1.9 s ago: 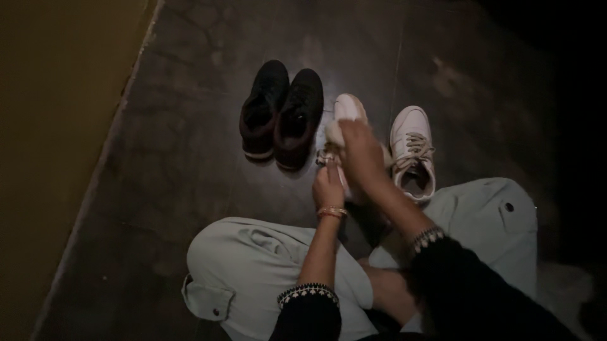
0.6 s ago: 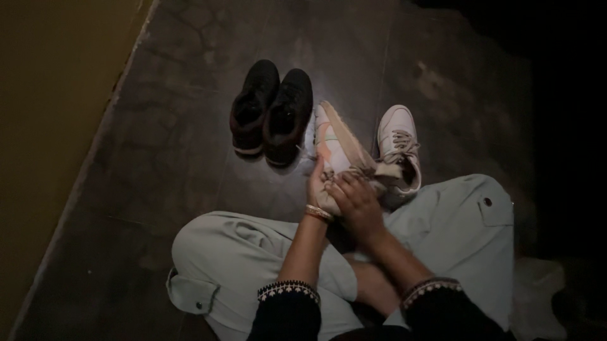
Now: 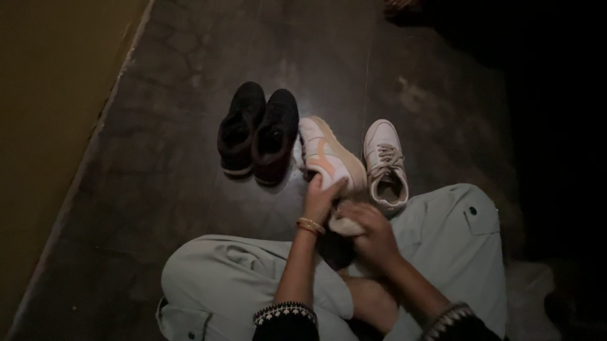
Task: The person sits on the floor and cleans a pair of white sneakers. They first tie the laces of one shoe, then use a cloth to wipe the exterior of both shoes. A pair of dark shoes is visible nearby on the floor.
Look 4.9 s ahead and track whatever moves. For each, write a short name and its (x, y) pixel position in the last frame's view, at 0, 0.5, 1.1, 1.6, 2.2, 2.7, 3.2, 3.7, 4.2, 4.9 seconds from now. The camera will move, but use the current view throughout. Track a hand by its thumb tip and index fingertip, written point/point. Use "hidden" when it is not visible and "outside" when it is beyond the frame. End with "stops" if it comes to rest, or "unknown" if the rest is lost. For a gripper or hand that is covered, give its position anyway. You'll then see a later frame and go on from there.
white sneaker with peach stripe: (385, 164) (385, 164) (381, 167) (381, 170) (377, 179) (385, 183) (381, 167) (392, 189) (426, 184) (399, 179)
beige cleaning cloth: (345, 222) (369, 223) (416, 182) (441, 150) (455, 137) (428, 156) (381, 181) (440, 139) (372, 188) (411, 163)
left hand: (343, 177)/(339, 173) (320, 195)/(320, 184) (371, 213)/(368, 201) (373, 212)/(367, 203) (406, 219)/(374, 183) (386, 189)/(387, 183) (382, 204)/(375, 183) (415, 217)/(411, 209) (411, 214)/(405, 195) (408, 195)/(410, 191)
right hand: (359, 231)/(344, 204) (383, 222)/(380, 192) (435, 162)/(425, 150) (458, 132)/(452, 119) (459, 147)/(490, 118) (431, 151)/(439, 138) (386, 192)/(381, 173) (432, 149)/(440, 131) (379, 197)/(370, 176) (415, 170)/(416, 150)

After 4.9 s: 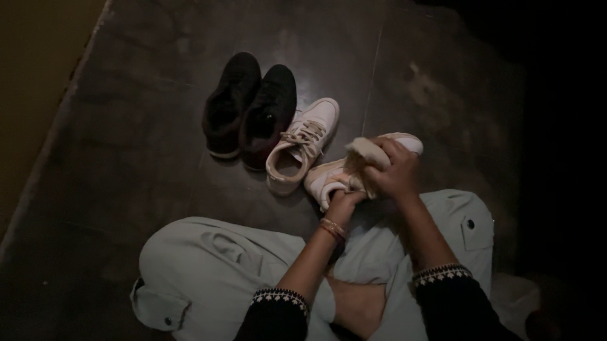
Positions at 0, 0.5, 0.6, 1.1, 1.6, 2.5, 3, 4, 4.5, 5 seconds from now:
white sneaker with peach stripe: (356, 173) (366, 167) (359, 167) (362, 160) (350, 176) (349, 158) (343, 165) (343, 153) (354, 160) (345, 154)
beige cleaning cloth: (366, 157) (423, 136) (403, 140) (369, 173) (378, 165) (343, 162) (334, 222) (364, 183) (391, 171) (391, 171)
left hand: (364, 191)/(368, 186) (347, 187)/(350, 185) (339, 185)/(341, 178) (325, 164)/(353, 161) (353, 206)/(347, 201) (330, 175)/(326, 180) (321, 169)/(324, 179) (358, 189)/(344, 187) (283, 183)/(280, 172) (301, 176)/(292, 160)
right hand: (369, 165)/(372, 144) (418, 145)/(428, 128) (400, 151)/(410, 132) (369, 180)/(368, 158) (375, 161)/(376, 151) (344, 175)/(348, 152) (329, 227)/(334, 208) (368, 180)/(372, 160) (335, 207)/(333, 176) (332, 187)/(343, 158)

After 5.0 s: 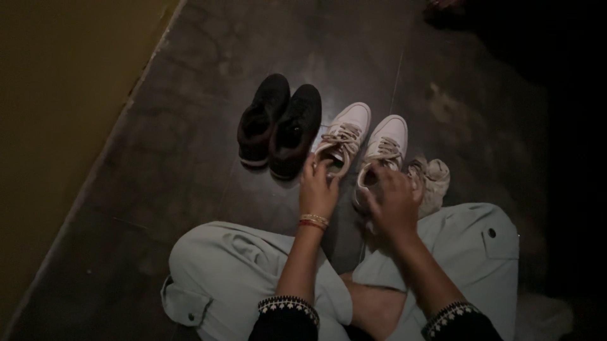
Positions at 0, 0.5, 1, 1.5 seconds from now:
beige cleaning cloth: (430, 183) (421, 182) (417, 166) (339, 163)
left hand: (335, 177)/(328, 161) (337, 182)/(332, 169) (337, 192)/(330, 179) (330, 192)/(306, 162)
right hand: (366, 191)/(380, 163) (397, 182)/(428, 168) (420, 158)/(435, 158) (357, 159)/(358, 146)

